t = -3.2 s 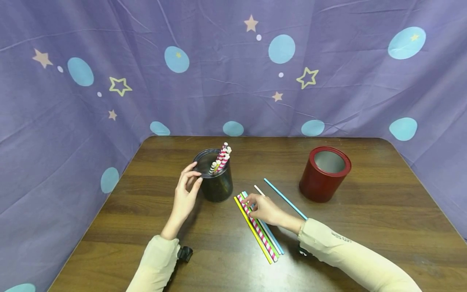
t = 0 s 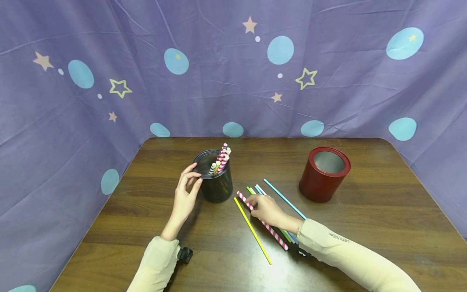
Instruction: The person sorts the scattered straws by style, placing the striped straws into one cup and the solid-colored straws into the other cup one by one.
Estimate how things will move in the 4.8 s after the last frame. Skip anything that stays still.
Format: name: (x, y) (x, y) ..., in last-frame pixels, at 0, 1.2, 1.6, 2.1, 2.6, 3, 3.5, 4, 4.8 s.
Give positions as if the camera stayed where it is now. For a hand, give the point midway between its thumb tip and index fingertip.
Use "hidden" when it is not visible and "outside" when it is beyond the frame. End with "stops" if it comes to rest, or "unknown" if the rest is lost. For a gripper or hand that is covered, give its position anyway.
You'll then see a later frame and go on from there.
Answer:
pink and white striped straw: (262, 221) (258, 205) (257, 196) (257, 184) (254, 172) (253, 163) (244, 157) (236, 158) (228, 159)
right hand: (244, 207) (244, 189) (247, 181) (250, 172) (254, 167) (253, 160) (245, 154) (236, 154) (225, 158)

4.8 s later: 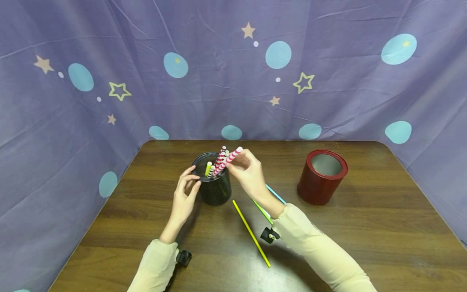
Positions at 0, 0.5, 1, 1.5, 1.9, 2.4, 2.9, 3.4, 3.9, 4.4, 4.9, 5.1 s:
pink and white striped straw: (227, 161) (224, 164) (217, 171) stops
left hand: (194, 180) (194, 180) (194, 180) (192, 179) (190, 179) (199, 185) (225, 199) (240, 215) (243, 221) (244, 224) (246, 228) (247, 229)
right hand: (224, 161) (218, 165) (219, 168) (235, 172) (252, 174) (274, 171) (297, 170) (322, 173) (331, 174) (334, 175) stops

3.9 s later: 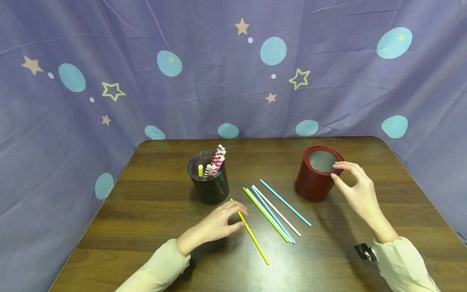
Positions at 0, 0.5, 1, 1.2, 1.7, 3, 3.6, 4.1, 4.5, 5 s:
yellow straw: (250, 231) (250, 231) (250, 231) (250, 231) (251, 230) (251, 230) (252, 225) (259, 216) (270, 208) (277, 190)
left hand: (241, 220) (242, 222) (244, 226) (245, 228) (244, 228) (244, 228) (245, 223) (251, 214) (255, 204) (263, 190)

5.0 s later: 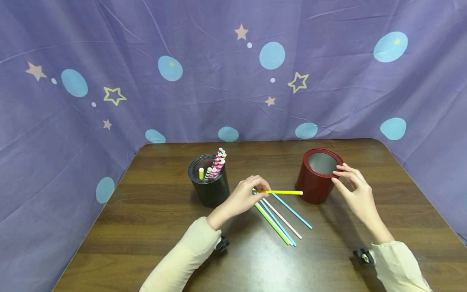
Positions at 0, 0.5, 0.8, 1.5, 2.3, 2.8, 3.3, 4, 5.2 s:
yellow straw: (277, 192) (282, 174) (283, 163) (292, 150) (305, 152) (310, 157) (316, 168) stops
left hand: (263, 192) (274, 179) (279, 168) (291, 153) (303, 156) (305, 158) (297, 165) (292, 178) (269, 205)

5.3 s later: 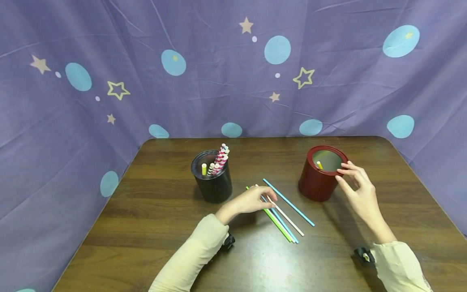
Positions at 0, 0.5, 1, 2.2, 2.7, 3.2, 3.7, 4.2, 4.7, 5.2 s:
green straw: (269, 213) (269, 213) (269, 215) (263, 219) (263, 219) (263, 219) (268, 211) (276, 199) (276, 190) (280, 178)
left hand: (270, 204) (264, 209) (261, 212) (256, 216) (257, 218) (256, 218) (261, 210) (267, 198) (270, 191) (275, 180)

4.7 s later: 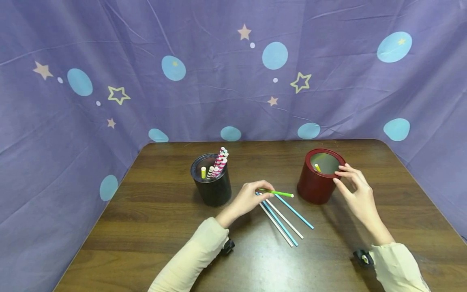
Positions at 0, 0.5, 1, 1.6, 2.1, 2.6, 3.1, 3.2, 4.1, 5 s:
green straw: (274, 192) (278, 180) (285, 169) (287, 157) (290, 149) (298, 151) (304, 156) (305, 156) (314, 166) (314, 166)
left hand: (268, 193) (273, 182) (279, 172) (284, 161) (288, 151) (295, 153) (302, 157) (303, 157) (299, 166) (289, 178)

